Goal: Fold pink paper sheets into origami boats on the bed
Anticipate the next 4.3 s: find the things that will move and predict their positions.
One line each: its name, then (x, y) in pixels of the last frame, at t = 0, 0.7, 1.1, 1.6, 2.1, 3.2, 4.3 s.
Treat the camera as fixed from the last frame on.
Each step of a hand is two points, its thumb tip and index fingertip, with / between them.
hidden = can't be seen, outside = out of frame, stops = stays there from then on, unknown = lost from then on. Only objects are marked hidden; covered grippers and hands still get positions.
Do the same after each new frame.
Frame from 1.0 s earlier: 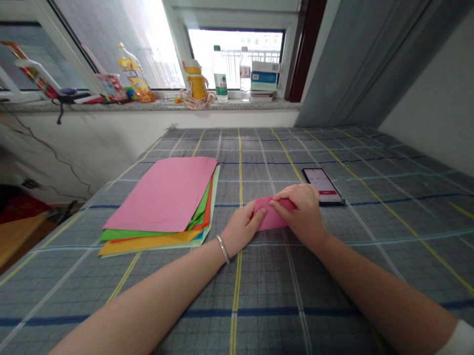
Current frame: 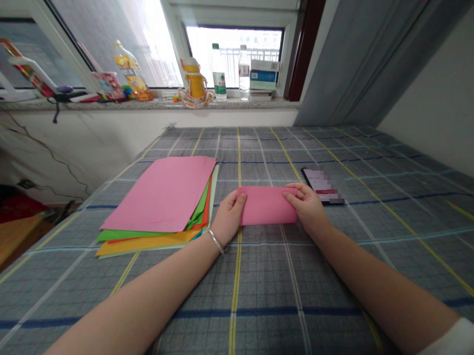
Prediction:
pink paper sheet: (267, 205) (269, 207) (268, 206) (269, 207) (269, 209) (275, 195) (271, 209)
left hand: (247, 194)/(253, 195) (247, 193)/(252, 206) (248, 194)/(254, 198) (245, 196)/(247, 191) (247, 196)/(249, 190) (254, 199)/(254, 199) (257, 205)/(268, 200)
right hand: (283, 192)/(287, 188) (286, 189)/(288, 192) (286, 190)/(287, 189) (285, 191)/(284, 188) (282, 193)/(281, 191) (293, 187)/(290, 189) (277, 200)/(277, 202)

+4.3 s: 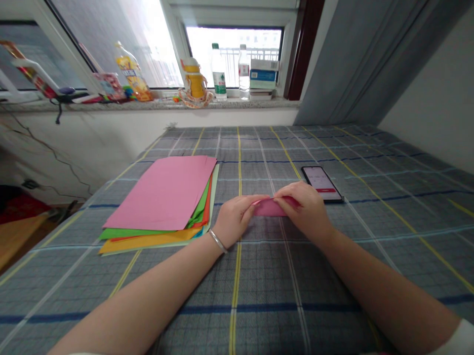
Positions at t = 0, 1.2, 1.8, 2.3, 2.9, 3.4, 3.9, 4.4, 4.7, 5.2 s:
left hand: (257, 203)/(268, 198) (244, 190)/(248, 191) (244, 191)/(247, 193) (243, 189)/(244, 181) (243, 196)/(247, 195) (243, 195)/(247, 192) (252, 196)/(257, 199) (258, 200)/(252, 205) (257, 203)/(255, 206) (262, 209)/(262, 195)
right hand: (276, 198)/(276, 200) (284, 189)/(283, 181) (284, 187)/(282, 182) (283, 188)/(281, 184) (279, 193)/(276, 192) (278, 196)/(271, 196) (274, 201)/(269, 199) (266, 200)/(271, 201) (263, 202)/(271, 202) (262, 213)/(271, 197)

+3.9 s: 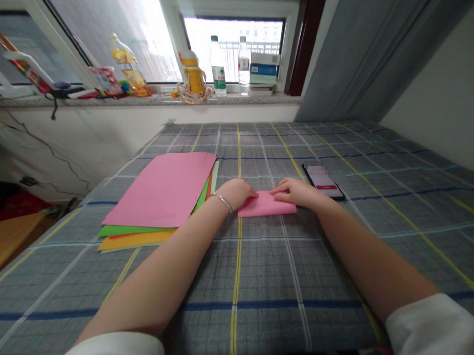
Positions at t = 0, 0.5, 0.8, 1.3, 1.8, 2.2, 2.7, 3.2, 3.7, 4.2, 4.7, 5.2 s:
left hand: (252, 193)/(258, 197) (259, 197)/(252, 203) (258, 200)/(255, 203) (263, 207)/(263, 193) (266, 216)/(263, 193) (256, 215)/(254, 196) (248, 211)/(242, 196) (252, 216)/(258, 200) (259, 226)/(263, 203) (261, 223)/(262, 204) (266, 215)/(262, 215) (265, 214)/(263, 214)
right hand: (275, 198)/(270, 196) (267, 197)/(272, 198) (264, 199)/(272, 199) (262, 211)/(271, 194) unknown

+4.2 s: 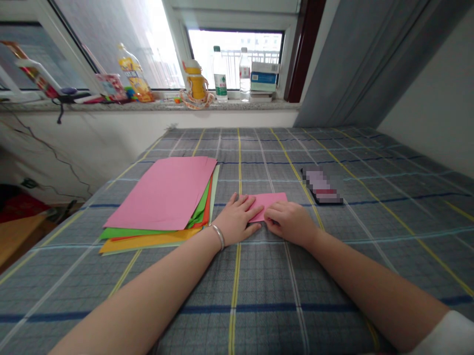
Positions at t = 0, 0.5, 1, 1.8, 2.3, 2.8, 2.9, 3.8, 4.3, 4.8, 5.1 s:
pink paper sheet: (264, 205) (265, 203) (265, 201) (258, 200) (256, 194) (264, 204) (264, 205) (264, 202) (266, 202) (275, 198) (269, 199)
left hand: (260, 226)/(262, 208) (265, 218)/(261, 218) (264, 217)/(262, 218) (247, 203)/(249, 208) (243, 196)/(243, 200) (260, 213)/(260, 214) (261, 212)/(258, 214) (249, 207)/(245, 209) (247, 206)/(242, 207) (240, 200)/(234, 204) (238, 187)/(245, 204)
right hand: (270, 219)/(270, 222) (270, 216)/(271, 220) (271, 216)/(270, 219) (279, 209)/(274, 208) (280, 205)/(283, 196) (272, 215)/(271, 216) (271, 216)/(271, 217) (282, 207)/(285, 209) (287, 206)/(291, 209) (294, 199)/(299, 203) (290, 202)/(293, 204)

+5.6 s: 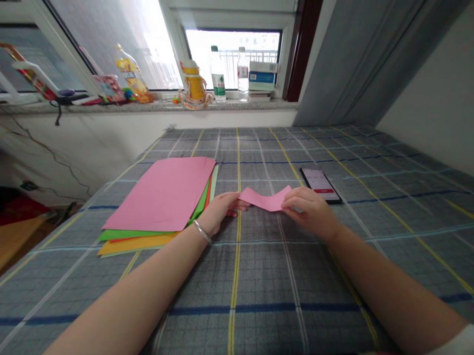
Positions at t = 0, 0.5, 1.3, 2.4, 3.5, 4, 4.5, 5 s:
pink paper sheet: (266, 201) (258, 180) (271, 214) (266, 203) (264, 200) stops
left hand: (243, 193)/(246, 200) (237, 196)/(234, 195) (259, 233)/(258, 218) (248, 209)/(242, 213) (249, 212)/(245, 218) (246, 215)/(247, 217) (251, 215)/(248, 215) (253, 213)/(245, 214)
right hand: (284, 209)/(283, 211) (283, 205)/(279, 191) (286, 212)/(282, 183) (285, 209)/(296, 173) (274, 232)/(264, 225) (273, 208)/(286, 217) (271, 204)/(274, 206) (272, 203)/(280, 209)

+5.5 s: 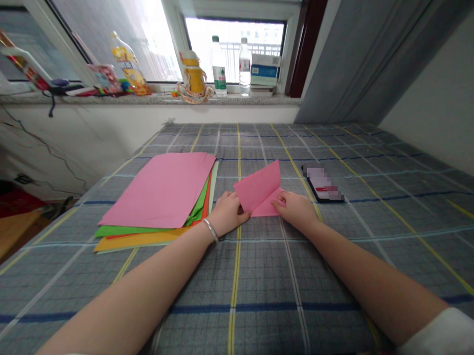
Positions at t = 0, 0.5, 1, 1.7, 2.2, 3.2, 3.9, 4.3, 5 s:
left hand: (248, 212)/(247, 209) (251, 212)/(249, 208) (246, 210)/(248, 206) (255, 208)/(259, 195) (259, 206)/(260, 192) (259, 208)/(259, 193) (245, 199)/(249, 194) (261, 216)/(268, 207) (263, 209)/(264, 202)
right hand: (273, 200)/(282, 207) (273, 201)/(281, 207) (275, 201)/(283, 209) (275, 202)/(284, 209) (275, 202)/(283, 208) (271, 203)/(273, 201) (268, 208)/(273, 202) (270, 205)/(274, 203) (264, 214)/(273, 202)

